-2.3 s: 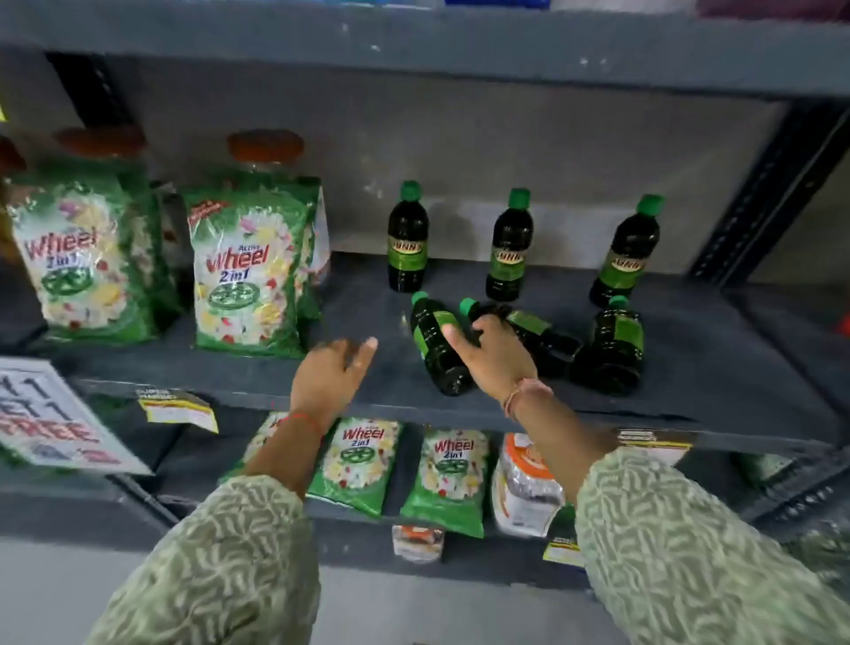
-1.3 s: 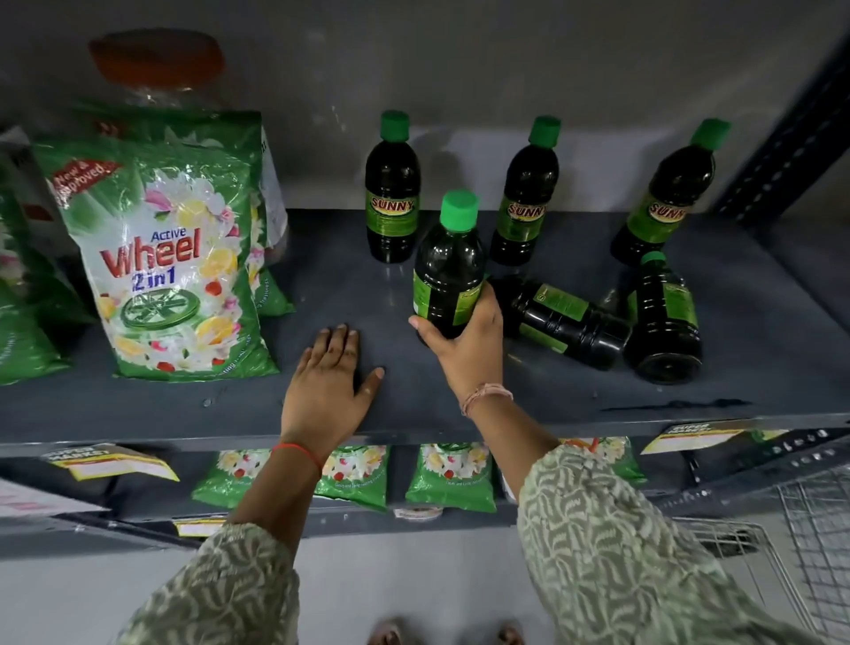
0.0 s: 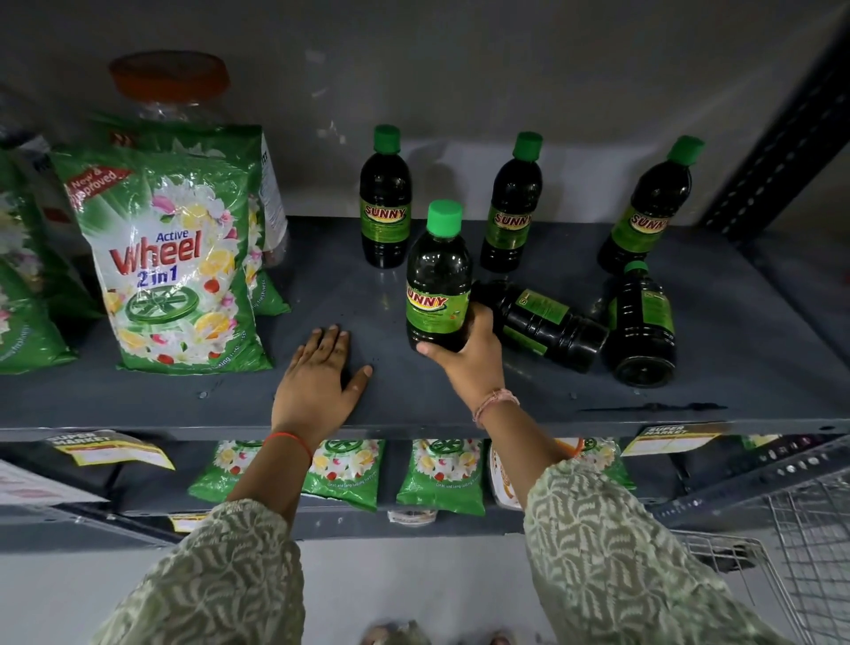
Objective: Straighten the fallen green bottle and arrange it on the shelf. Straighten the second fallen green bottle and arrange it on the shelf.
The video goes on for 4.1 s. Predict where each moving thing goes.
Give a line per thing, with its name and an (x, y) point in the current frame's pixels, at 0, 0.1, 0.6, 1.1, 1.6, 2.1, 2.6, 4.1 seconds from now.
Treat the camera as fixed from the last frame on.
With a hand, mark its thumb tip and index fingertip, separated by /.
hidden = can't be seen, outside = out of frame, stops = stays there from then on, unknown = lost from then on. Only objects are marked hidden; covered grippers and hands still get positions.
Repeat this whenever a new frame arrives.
dark Sunny bottle with green cap: (438, 283) (441, 285) (437, 285) (437, 300) (438, 329) stops
dark Sunny bottle with green cap: (542, 326) (542, 326) (542, 326) (542, 326) (542, 326) (526, 315) (533, 272) (524, 293)
left hand: (365, 363)/(341, 325) (366, 363)/(341, 325) (365, 363)/(341, 325) (363, 363)/(347, 327) (362, 362)/(347, 328) (382, 369)/(371, 333) stops
right hand: (417, 344)/(456, 305) (428, 349)/(455, 305) (426, 348)/(449, 306) (419, 368)/(449, 331) (419, 402)/(456, 361) (505, 351)/(540, 292) (491, 302)/(548, 283) (492, 362)/(533, 309)

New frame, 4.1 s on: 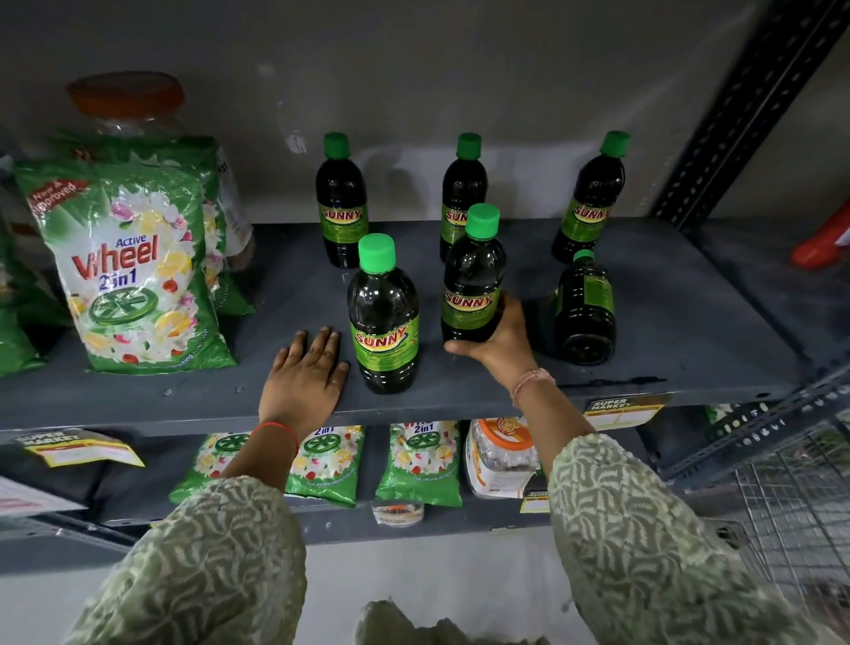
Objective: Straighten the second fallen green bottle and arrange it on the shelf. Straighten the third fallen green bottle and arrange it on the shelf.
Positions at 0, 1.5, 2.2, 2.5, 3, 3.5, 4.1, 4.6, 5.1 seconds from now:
dark Sunny bottle with green cap: (473, 282) (479, 314) stops
dark Sunny bottle with green cap: (584, 309) (588, 280) (566, 285) (567, 280) (563, 281) (555, 282) (564, 305) stops
right hand: (445, 348)/(484, 297) (552, 294)/(593, 304) (522, 336)/(581, 302) (520, 334)/(579, 296) (520, 338)/(573, 303) (514, 345)/(568, 299) (540, 364)/(564, 324) stops

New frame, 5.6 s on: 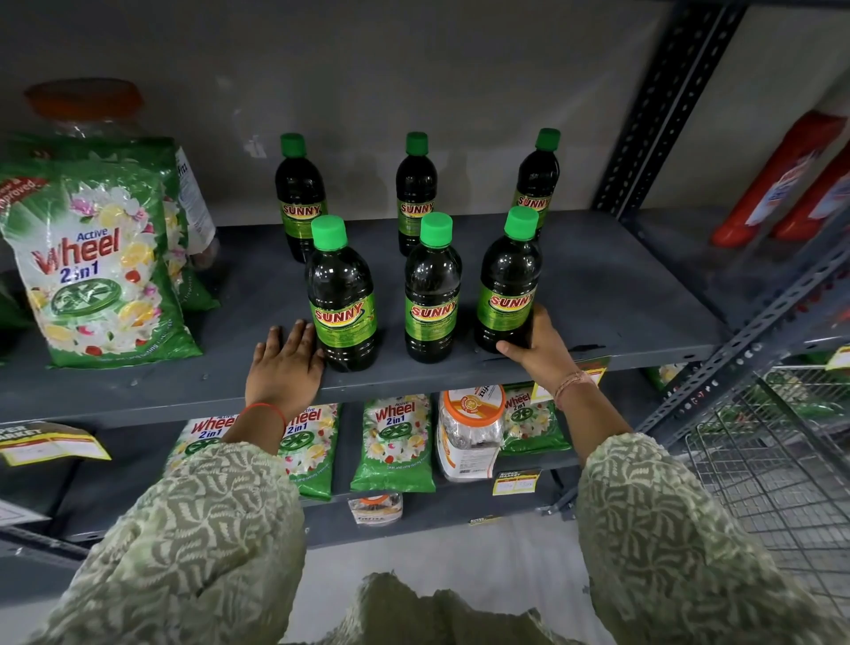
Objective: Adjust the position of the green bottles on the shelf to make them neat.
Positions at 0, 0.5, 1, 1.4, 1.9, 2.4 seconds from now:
dark Sunny bottle with green cap: (341, 298) (342, 296) (297, 296) stops
dark Sunny bottle with green cap: (509, 283) (509, 284) (509, 284) (509, 284) (504, 283) (581, 276)
left hand: (319, 347)/(308, 318) (379, 352)/(334, 323) (333, 350)/(288, 325) (349, 366)/(280, 339) (455, 347)/(415, 310) (462, 345)/(425, 307)
right hand: (493, 347)/(516, 303) (408, 358)/(469, 313) (412, 347)/(452, 323) (432, 360)/(466, 334) (476, 345)/(516, 298) (548, 333)/(580, 299)

